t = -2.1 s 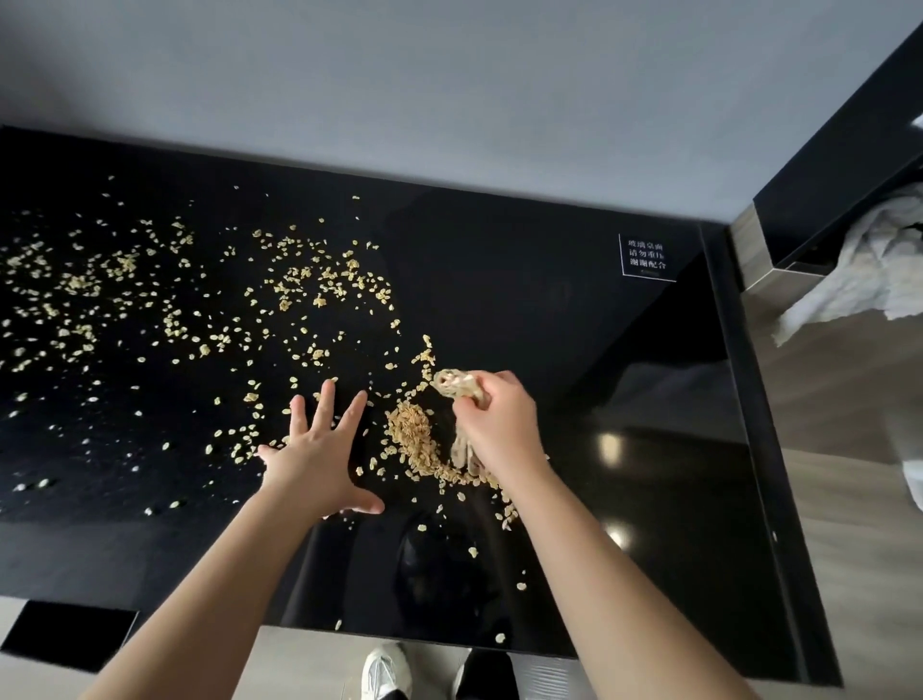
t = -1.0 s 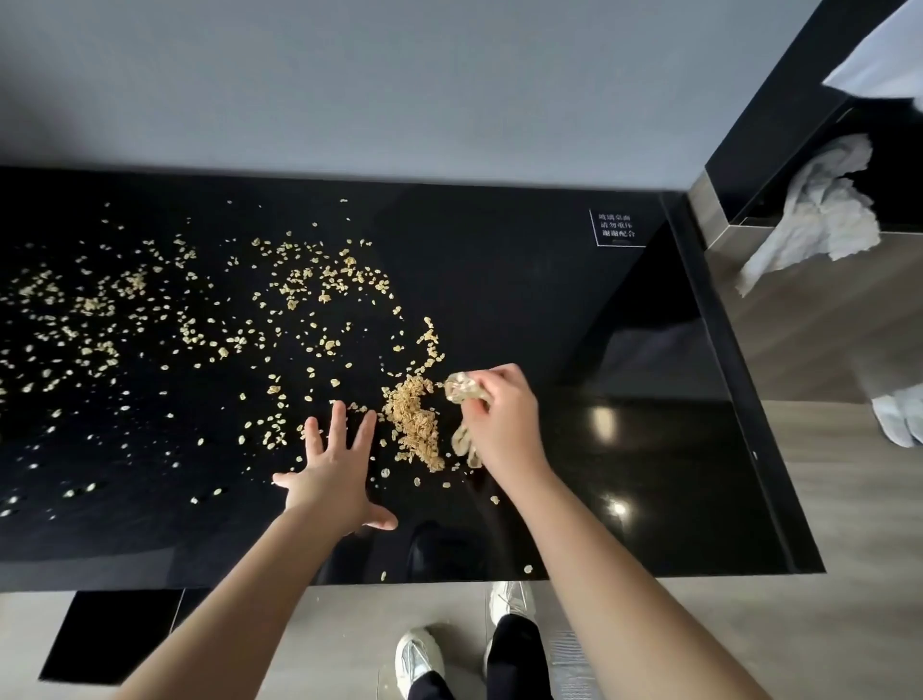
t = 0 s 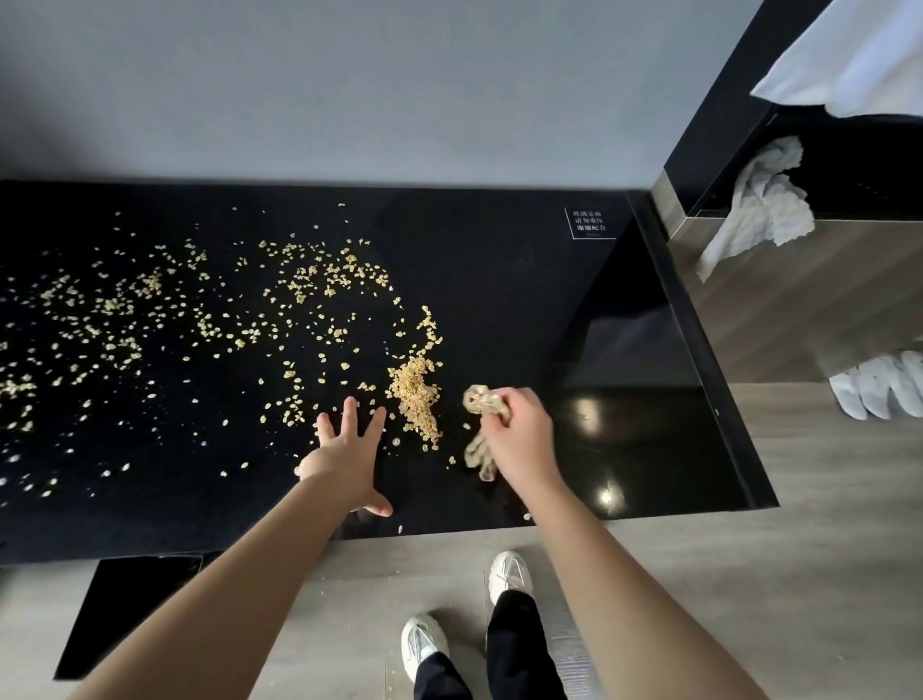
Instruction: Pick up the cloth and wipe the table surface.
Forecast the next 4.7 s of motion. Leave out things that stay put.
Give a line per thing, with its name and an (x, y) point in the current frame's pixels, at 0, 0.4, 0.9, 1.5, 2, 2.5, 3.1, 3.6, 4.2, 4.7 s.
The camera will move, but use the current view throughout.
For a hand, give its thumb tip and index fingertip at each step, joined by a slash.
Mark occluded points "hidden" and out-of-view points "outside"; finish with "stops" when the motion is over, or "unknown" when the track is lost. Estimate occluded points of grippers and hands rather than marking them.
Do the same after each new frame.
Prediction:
beige checkered cloth: (482, 424) (563, 458) (454, 442) (577, 437) (475, 422) (383, 401) (432, 333) (432, 323) (346, 366) (438, 348)
pile of oat flakes: (414, 395) (414, 395) (414, 395) (414, 395) (414, 395) (380, 412) (380, 420) (367, 421) (366, 416) (362, 415)
left hand: (392, 515)/(382, 405) (388, 517)/(383, 407) (383, 515)/(368, 409) (389, 511)/(368, 409) (385, 499)/(363, 401) (363, 454)/(339, 372) (345, 422)/(325, 345) (327, 407)/(321, 330) (317, 399)/(322, 319) (316, 427)/(320, 336)
right hand: (493, 414)/(487, 408) (565, 473)/(570, 458) (464, 432)/(465, 420) (573, 454)/(580, 450) (487, 412)/(489, 399) (385, 405)/(390, 398) (436, 334)/(440, 327) (440, 313)/(440, 299) (343, 358)/(334, 350) (441, 352)/(443, 336)

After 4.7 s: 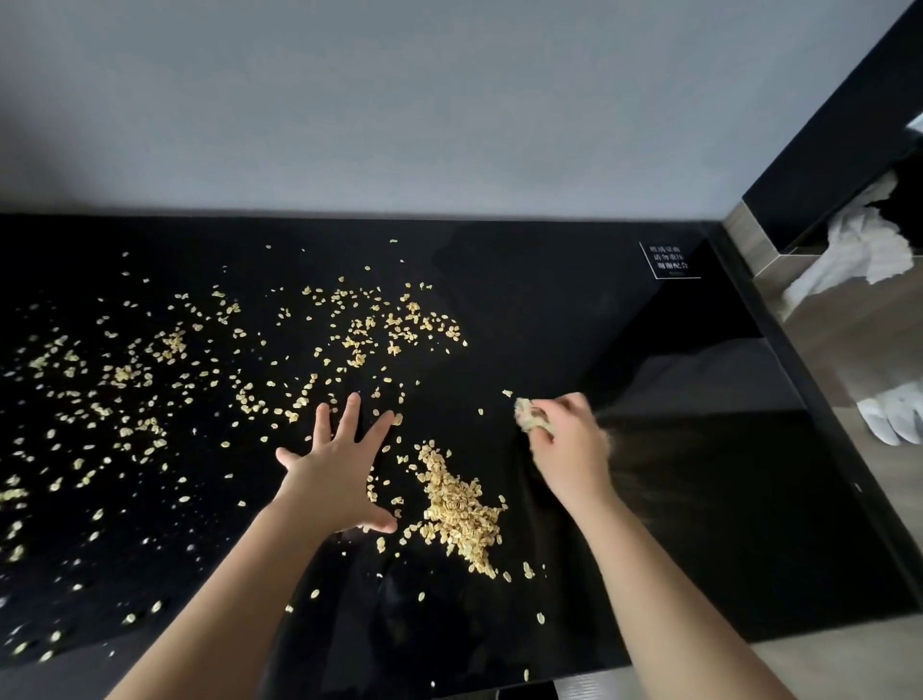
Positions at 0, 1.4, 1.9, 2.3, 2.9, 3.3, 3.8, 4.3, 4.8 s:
beige checkered cloth: (531, 417) (510, 494) (604, 568) (451, 592) (459, 463) (523, 339) (415, 412) (553, 367) (440, 372)
pile of oat flakes: (460, 512) (460, 512) (460, 512) (445, 510) (445, 522) (441, 519) (446, 538) (453, 549) (453, 549)
left hand: (396, 528)/(390, 407) (394, 640)/(371, 499) (375, 648)/(369, 508) (362, 651)/(368, 511) (361, 523)/(358, 418) (375, 461)/(363, 371) (368, 439)/(363, 346) (369, 411)/(353, 324) (361, 387)/(342, 310)
right hand: (538, 424)/(535, 402) (516, 499)/(514, 485) (622, 552)/(615, 546) (462, 587)/(469, 560) (470, 452)/(470, 448) (527, 339)/(530, 329) (411, 406)/(392, 393) (559, 376)/(555, 357) (444, 358)/(439, 342)

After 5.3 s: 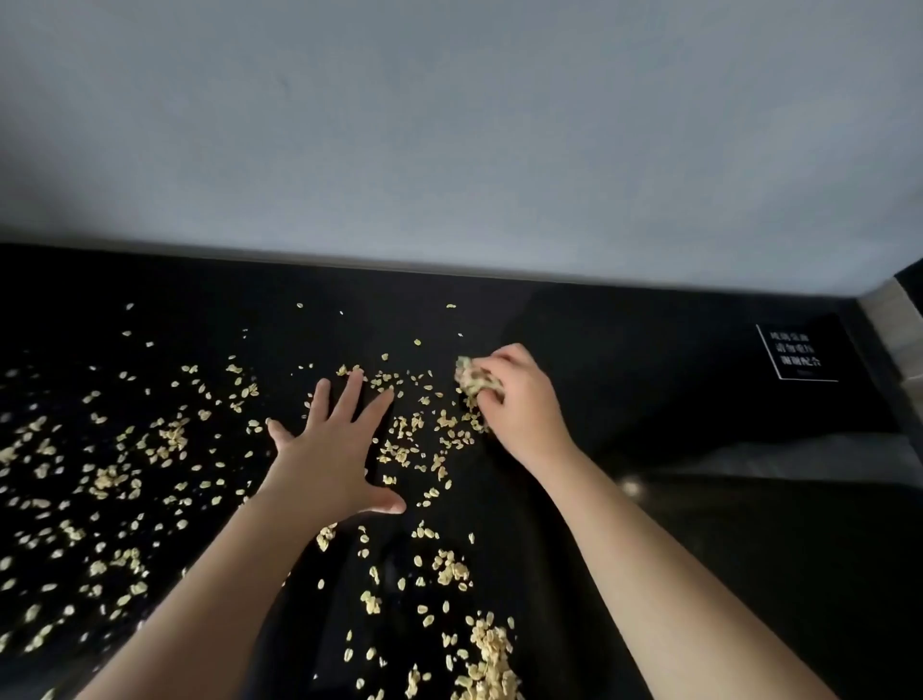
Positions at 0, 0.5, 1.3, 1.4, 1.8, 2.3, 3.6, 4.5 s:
beige checkered cloth: (476, 381) (539, 365) (502, 357) (549, 322) (417, 322) (496, 367) (489, 452) (360, 393)
left hand: (404, 504)/(389, 382) (415, 426)/(391, 335) (410, 415)/(380, 325) (409, 417)/(379, 325) (388, 442)/(361, 342) (383, 513)/(360, 393) (381, 489)/(378, 451) (345, 398)/(357, 393)
right hand: (479, 384)/(474, 359) (543, 352)/(529, 328) (513, 346)/(493, 325) (558, 314)/(552, 295) (427, 323)/(414, 305) (501, 357)/(481, 335) (496, 451)/(490, 415) (476, 438)/(465, 423)

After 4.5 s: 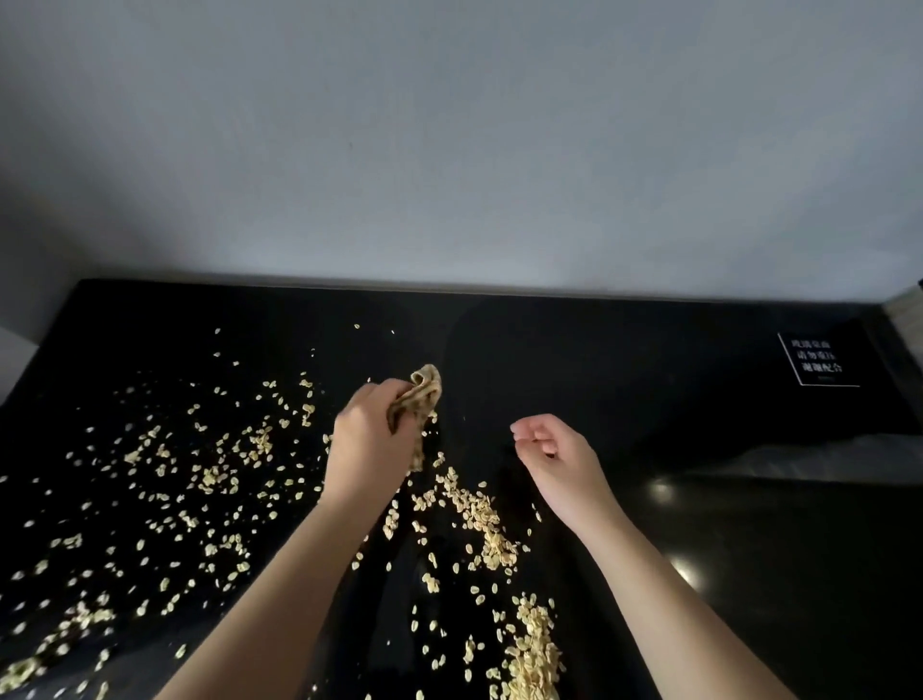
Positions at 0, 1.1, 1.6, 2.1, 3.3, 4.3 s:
beige checkered cloth: (418, 404) (427, 373) (371, 290) (458, 426) (493, 516) (364, 422)
left hand: (406, 409)/(415, 404) (401, 394)/(425, 371) (354, 305)/(366, 285) (433, 424)/(475, 406) (464, 510)/(501, 491) (333, 436)/(354, 404)
right hand: (517, 442)/(507, 429) (533, 356)/(533, 329) (502, 342)/(505, 318) (503, 353)/(501, 320) (573, 466)/(556, 429) (477, 435)/(473, 393)

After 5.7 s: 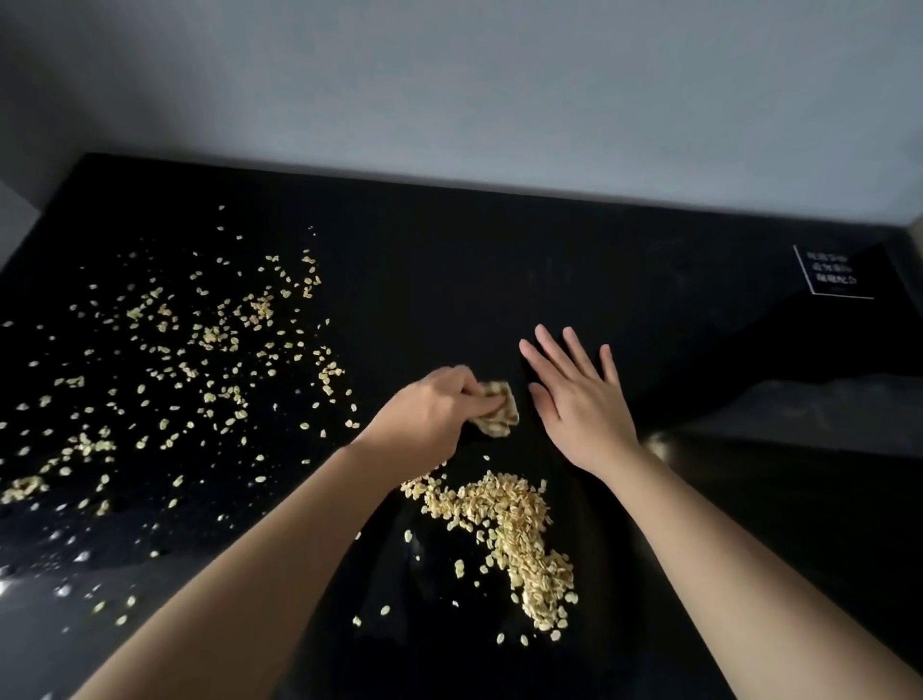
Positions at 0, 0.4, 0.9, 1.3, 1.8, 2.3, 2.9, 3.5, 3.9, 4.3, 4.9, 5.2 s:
beige checkered cloth: (493, 408) (414, 356) (192, 170) (316, 236) (297, 176) (345, 295) (176, 220) (280, 271) (347, 285) (383, 413) (446, 395) (464, 509)
left hand: (452, 412)/(495, 394) (381, 367)/(412, 336) (163, 182)/(175, 157) (282, 248)/(314, 233) (271, 180)/(292, 167) (322, 293)/(353, 287) (151, 235)/(171, 214) (249, 282)/(273, 247) (319, 296)/(346, 274) (353, 421)/(391, 402) (418, 391)/(448, 368) (415, 510)/(470, 501)
right hand: (532, 384)/(526, 345) (476, 352)/(472, 309) (369, 233)/(372, 205) (369, 228)/(373, 201) (381, 224)/(387, 202) (404, 226)/(412, 196) (369, 265)/(387, 232) (375, 290)/(386, 252) (381, 292)/(387, 257) (447, 354)/(448, 313) (542, 414)/(543, 368) (558, 439)/(563, 389)

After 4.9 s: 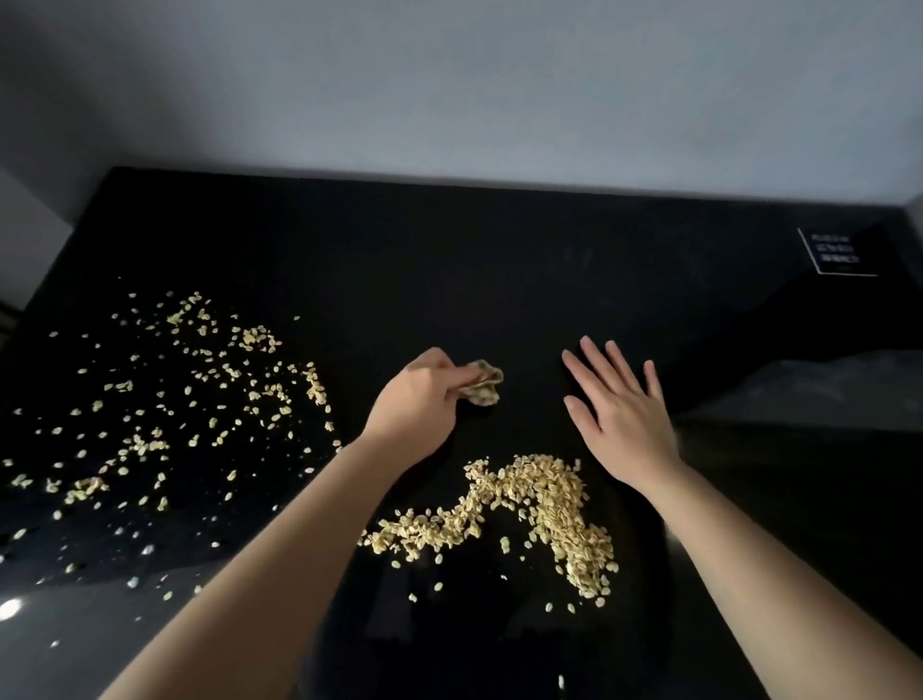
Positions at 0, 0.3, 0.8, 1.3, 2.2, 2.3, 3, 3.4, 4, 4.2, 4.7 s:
beige checkered cloth: (480, 382) (505, 489) (533, 425) (566, 520) (609, 594) (612, 599) (272, 325) (315, 325) (382, 505) (461, 444) (542, 552)
pile of oat flakes: (548, 508) (557, 517) (559, 525) (555, 565) (543, 610) (548, 611) (503, 586) (503, 586) (499, 586) (500, 591) (543, 611)
left hand: (454, 381)/(481, 357) (459, 493)/(511, 481) (503, 419)/(535, 397) (534, 509)/(577, 515) (584, 565)/(629, 580) (581, 562)/(630, 575) (240, 341)/(263, 306) (285, 335)/(313, 315) (347, 521)/(386, 485) (425, 444)/(458, 418) (506, 531)/(554, 534)
right hand: (572, 397)/(568, 355) (589, 420)/(589, 373) (613, 447)/(611, 403) (624, 465)/(624, 416) (649, 500)/(642, 452) (644, 503)/(629, 452) (404, 386)/(405, 341) (411, 370)/(405, 330) (523, 414)/(517, 370) (561, 426)/(555, 381) (600, 447)/(598, 400)

